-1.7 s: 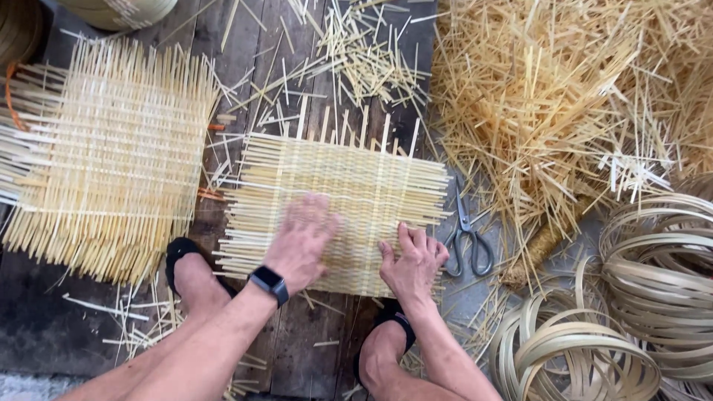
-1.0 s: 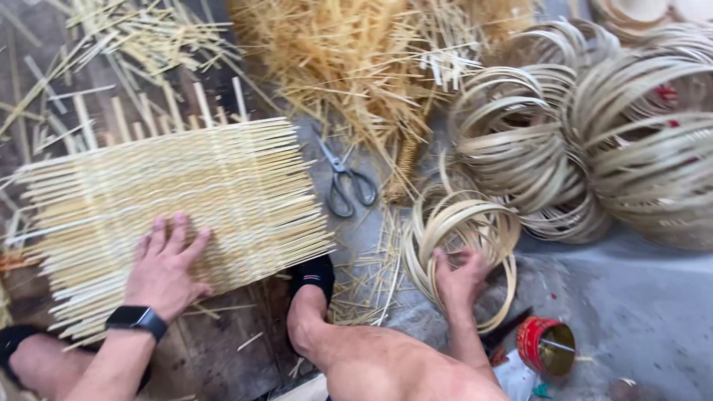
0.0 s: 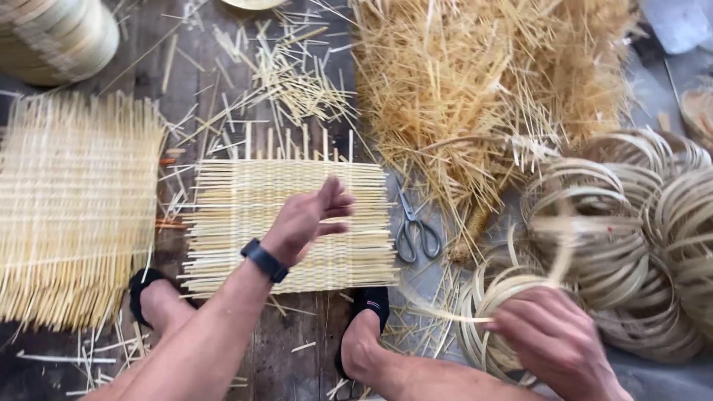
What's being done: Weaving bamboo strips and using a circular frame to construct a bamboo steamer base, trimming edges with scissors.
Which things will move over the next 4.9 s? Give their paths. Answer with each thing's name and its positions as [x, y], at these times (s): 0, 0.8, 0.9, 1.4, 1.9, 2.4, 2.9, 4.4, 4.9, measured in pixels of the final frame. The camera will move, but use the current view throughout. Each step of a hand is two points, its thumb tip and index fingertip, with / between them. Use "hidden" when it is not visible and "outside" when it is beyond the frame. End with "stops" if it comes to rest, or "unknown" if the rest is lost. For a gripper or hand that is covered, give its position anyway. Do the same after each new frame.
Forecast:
woven bamboo mat: [290, 223] [290, 223] [290, 223] [290, 223] [290, 223] [290, 223] [290, 223] [308, 212] [309, 223]
bamboo strip hoop: [490, 234] [370, 307] [372, 299] [327, 222] [334, 217] [316, 216] [306, 230] stops
left hand: [332, 180]/[345, 191] [341, 204]/[338, 264] [330, 211]/[330, 266] [248, 187]/[264, 201] [249, 183]/[259, 200] [242, 192]/[256, 188] [251, 223]/[246, 217] [306, 180]/[304, 169] [303, 194]/[309, 193]
right hand: [494, 332]/[498, 314] [345, 259]/[344, 247] [340, 258]/[336, 244] [416, 178]/[393, 190] [416, 184]/[394, 201] [380, 214]/[384, 207] [360, 224]/[366, 218] [277, 288]/[281, 240] [319, 198]/[318, 180]

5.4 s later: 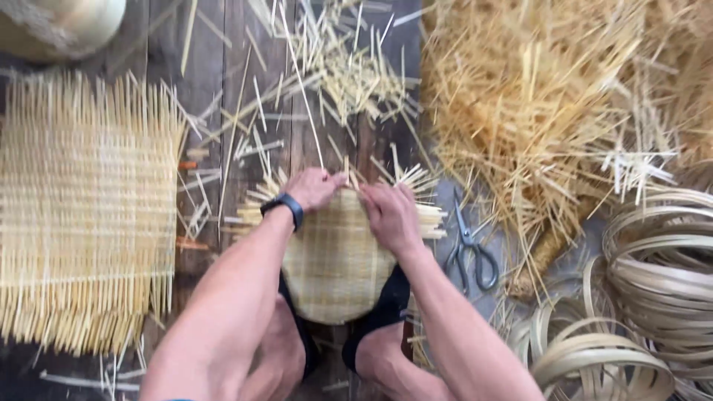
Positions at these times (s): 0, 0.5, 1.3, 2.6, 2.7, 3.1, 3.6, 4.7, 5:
woven bamboo mat: [336, 247] [336, 256] [326, 226] [329, 255] [332, 251] [331, 250] [352, 256] [352, 264] [351, 265]
bamboo strip hoop: [339, 254] [337, 260] [321, 226] [324, 254] [331, 252] [325, 249] [350, 255] [351, 265] [350, 266]
grey metal scissors: [467, 247] [467, 247] [467, 247] [470, 268] [411, 281] [431, 272] [436, 255] [427, 247] [414, 234]
round wooden mold: hidden hidden hidden [330, 245] [339, 245] [333, 243] [356, 249] [360, 267] [360, 264]
left hand: [346, 174]/[327, 191] [338, 180]/[324, 200] [319, 196]/[283, 193] [326, 282]/[345, 221] [348, 282]/[324, 214] [352, 282]/[339, 220] [382, 279]/[371, 234] [358, 299]/[378, 249] [369, 278]/[356, 226]
right hand: [363, 195]/[363, 189] [380, 202]/[374, 204] [517, 187]/[516, 185] [430, 287]/[427, 289] [394, 279]/[396, 290] [420, 287]/[444, 289] [444, 264]/[456, 268] [444, 251]/[450, 249] [423, 245]/[441, 235]

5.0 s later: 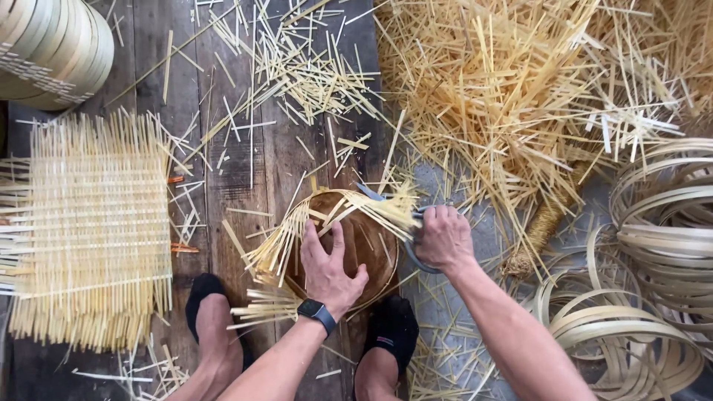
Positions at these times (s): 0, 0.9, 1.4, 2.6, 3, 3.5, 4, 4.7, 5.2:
grey metal scissors: [410, 221] [415, 233] [406, 226] [406, 225] [400, 223] [397, 221] [453, 226] [450, 256] [450, 256]
round wooden mold: [348, 252] [341, 258] [331, 253] [328, 254] [329, 259] [331, 258] [334, 265] [350, 261] [344, 258]
left hand: [362, 265]/[335, 216] [355, 280]/[323, 221] [364, 266]/[329, 221] [353, 287]/[327, 216] [342, 299]/[347, 221] [337, 287]/[347, 222] [345, 257]/[329, 211] [344, 195]/[337, 200] [294, 240]/[291, 237]
right hand: [418, 230]/[434, 218] [440, 233]/[443, 230] [434, 229]/[437, 213] [425, 224]/[433, 222] [424, 222]/[432, 217] [436, 222]/[427, 210] [435, 237]/[452, 254] [393, 233]/[399, 237] [400, 260]/[397, 262]

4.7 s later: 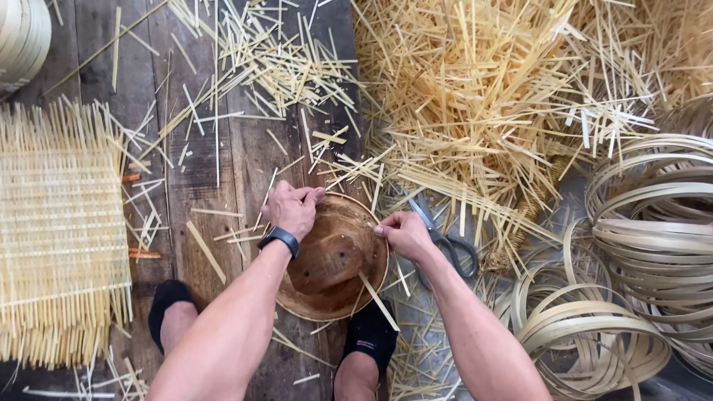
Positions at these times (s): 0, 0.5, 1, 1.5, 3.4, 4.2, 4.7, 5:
woven bamboo mat: [329, 256] [324, 255] [323, 227] [293, 230] outside stops
bamboo strip hoop: [329, 256] [324, 255] [323, 227] [292, 231] outside stops
round wooden mold: [331, 257] [324, 254] [324, 224] [301, 228] [386, 263] [300, 236] hidden hidden
woven bamboo mat: [58, 232] [58, 232] [58, 232] [58, 232] [58, 232] outside [299, 229] [301, 233]
left hand: [324, 188]/[317, 193] [271, 235]/[268, 232] [293, 266]/[300, 261] [249, 261]/[241, 226] [310, 242]/[322, 259] [29, 260]/[11, 240] [266, 326]/[279, 295] [255, 273]/[213, 245]
right hand: [375, 228]/[381, 231] [382, 255]/[378, 257] [365, 258]/[360, 262] [458, 221]/[433, 224] unknown

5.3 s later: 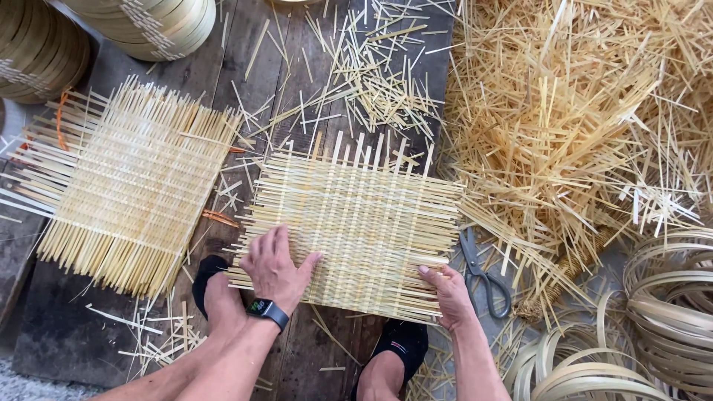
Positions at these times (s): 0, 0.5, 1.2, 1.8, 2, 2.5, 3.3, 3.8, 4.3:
woven bamboo mat: [351, 232] [338, 233] [356, 224] [362, 226] [361, 227] [350, 234] [364, 256] [365, 256] [367, 250]
left hand: [321, 257]/[284, 225] [320, 261]/[301, 230] [375, 240]/[435, 220] [383, 241]/[436, 221] [413, 231]/[441, 219] [368, 255]/[335, 206] [353, 221]/[321, 182] [353, 215]/[331, 177] [350, 211]/[333, 176]
right hand: [422, 269]/[417, 263] [413, 271]/[409, 266] [409, 295]/[423, 278] [405, 297]/[421, 277] [406, 296]/[420, 279] [403, 270]/[417, 253] [379, 211]/[398, 162] [387, 199]/[394, 176] [385, 201]/[392, 169]

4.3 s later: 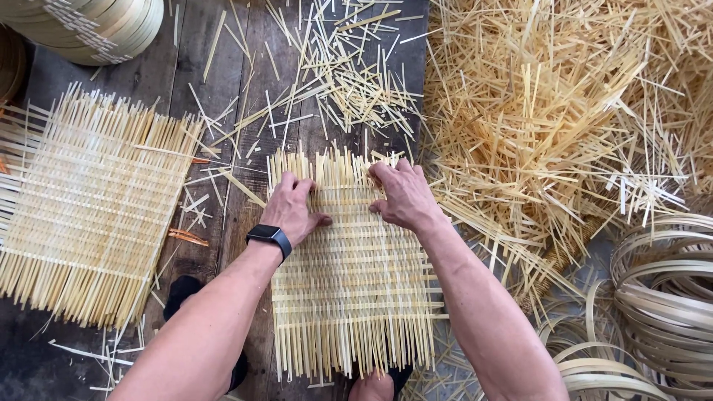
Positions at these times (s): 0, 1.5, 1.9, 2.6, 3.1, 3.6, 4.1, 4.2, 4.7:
woven bamboo mat: [350, 263] [343, 265] [342, 258] [338, 254] [340, 253] [346, 240] stops
bamboo strip hoop: hidden hidden hidden hidden hidden hidden outside outside [568, 315]
left hand: [331, 223]/[310, 186] [290, 254]/[255, 261] [281, 281]/[211, 262] [305, 272]/[269, 240] [317, 277]/[303, 237] [325, 312]/[347, 258] [338, 313]/[357, 254] [339, 314]/[356, 254] [455, 249]/[471, 243]
right hand: [367, 212]/[373, 177] [407, 271]/[429, 251] [372, 287]/[402, 257] [368, 285]/[401, 258] [370, 282]/[404, 254] [442, 302]/[466, 286] outside outside outside

